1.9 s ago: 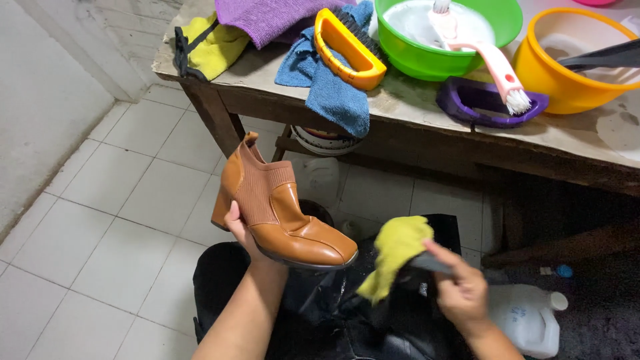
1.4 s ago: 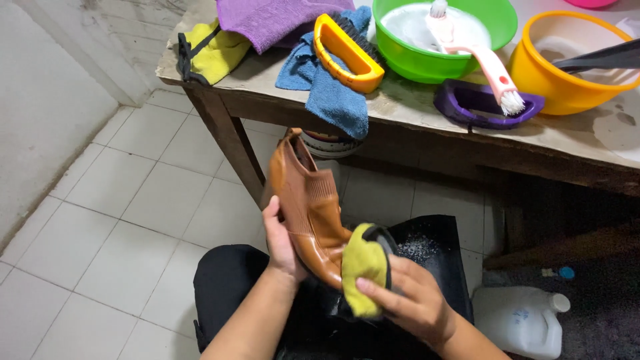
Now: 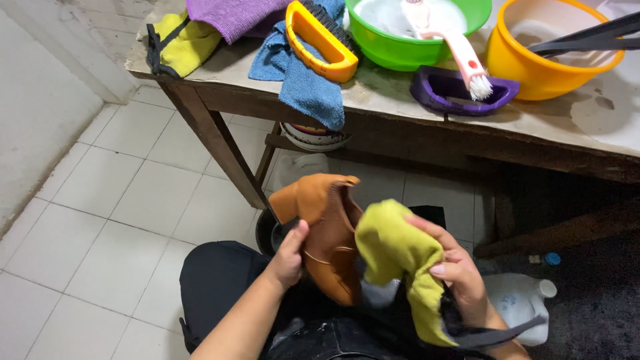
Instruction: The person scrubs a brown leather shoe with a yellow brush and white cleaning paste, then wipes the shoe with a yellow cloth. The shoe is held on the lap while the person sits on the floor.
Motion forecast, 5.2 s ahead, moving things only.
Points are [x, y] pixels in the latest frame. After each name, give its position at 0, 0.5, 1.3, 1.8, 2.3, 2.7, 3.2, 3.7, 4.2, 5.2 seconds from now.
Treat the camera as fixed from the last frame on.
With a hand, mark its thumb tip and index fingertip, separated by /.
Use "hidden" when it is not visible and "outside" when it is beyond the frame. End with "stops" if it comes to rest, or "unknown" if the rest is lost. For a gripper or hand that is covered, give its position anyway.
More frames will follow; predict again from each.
brown leather ankle boot: [325, 232] [337, 238] [321, 224] [342, 245] [298, 218] [296, 207] [297, 231] [338, 291] [373, 288] [345, 266]
yellow cloth with grey backing: [402, 258] [378, 263] [405, 246] [375, 232] [333, 251] [320, 239] [385, 252] [411, 223] [440, 193] [340, 256]
left hand: [304, 222]/[327, 215] [328, 246]/[335, 223] [329, 245]/[315, 210] [344, 272]/[335, 213] [274, 209]/[312, 202] [279, 205]/[316, 197] [252, 237]/[287, 187] [332, 270]/[353, 256] [291, 194]/[325, 185] [317, 219]/[333, 227]
right hand: [433, 271]/[408, 221] [360, 278]/[364, 245] [424, 235]/[426, 222] [379, 201]/[367, 202] [336, 273]/[324, 254] [323, 267]/[320, 220] [400, 237]/[390, 224] [413, 248]/[404, 208] [435, 201]/[424, 175] [357, 268]/[328, 249]

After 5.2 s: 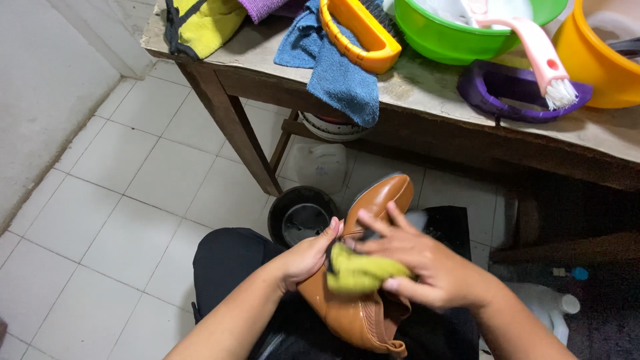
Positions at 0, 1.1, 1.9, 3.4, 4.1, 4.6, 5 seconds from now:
brown leather ankle boot: [362, 270] [331, 215] [325, 207] [365, 284] [354, 260] [332, 248] [331, 226]
yellow cloth with grey backing: [364, 268] [359, 244] [348, 245] [364, 212] [371, 214] [361, 249] [362, 263]
left hand: [336, 220]/[351, 227] [314, 211]/[316, 195] [309, 220]/[318, 211] [349, 254]/[366, 245] [335, 239]/[360, 247] [322, 228]/[357, 238] [318, 234]/[316, 208]
right hand: [383, 284]/[351, 258] [359, 262]/[355, 240] [351, 282]/[330, 258] [376, 225]/[361, 206] [381, 225]/[376, 199] [387, 292]/[366, 256] [359, 286]/[362, 247]

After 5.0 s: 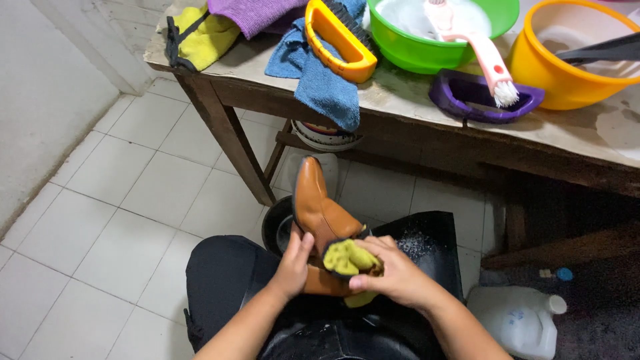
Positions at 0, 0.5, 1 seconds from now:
brown leather ankle boot: [322, 228] [338, 239] [340, 246]
yellow cloth with grey backing: [352, 262] [363, 265] [368, 256]
left hand: [309, 235]/[308, 211] [326, 246]/[312, 213] [326, 242]/[320, 217]
right hand: [349, 283]/[352, 247] [344, 260]/[344, 263] [359, 248]/[365, 260]

